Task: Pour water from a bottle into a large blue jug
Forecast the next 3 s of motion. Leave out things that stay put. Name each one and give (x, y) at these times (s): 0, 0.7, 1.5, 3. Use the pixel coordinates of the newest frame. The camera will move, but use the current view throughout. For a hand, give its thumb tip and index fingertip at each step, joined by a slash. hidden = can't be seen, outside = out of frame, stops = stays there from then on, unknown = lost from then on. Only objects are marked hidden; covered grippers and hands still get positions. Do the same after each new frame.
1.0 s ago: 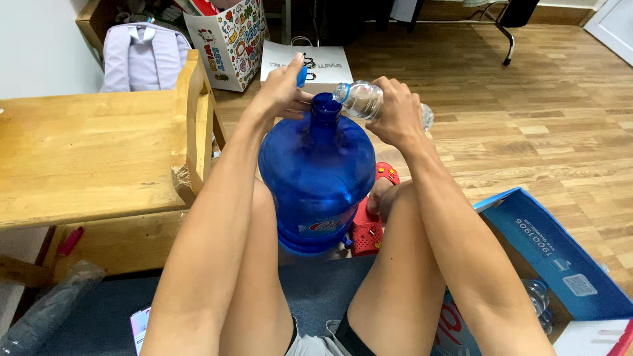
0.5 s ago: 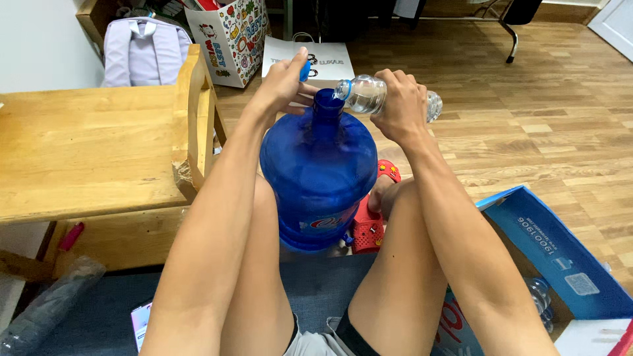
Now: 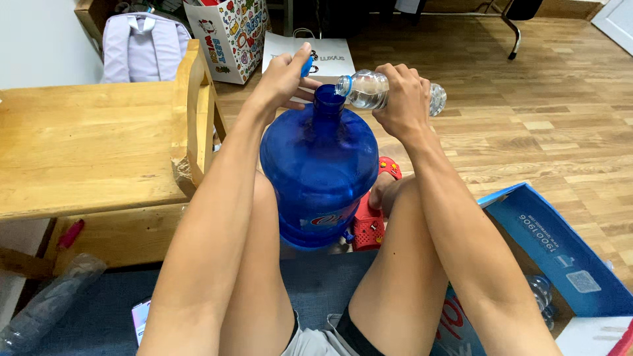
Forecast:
small blue bottle cap: (308, 66) (308, 68) (309, 69) (324, 64)
left hand: (307, 43)/(309, 65) (310, 44)/(312, 70) (311, 45)/(310, 71) (334, 43)/(319, 64)
right hand: (378, 110)/(376, 73) (383, 110)/(377, 68) (386, 109)/(374, 67) (392, 103)/(372, 64)

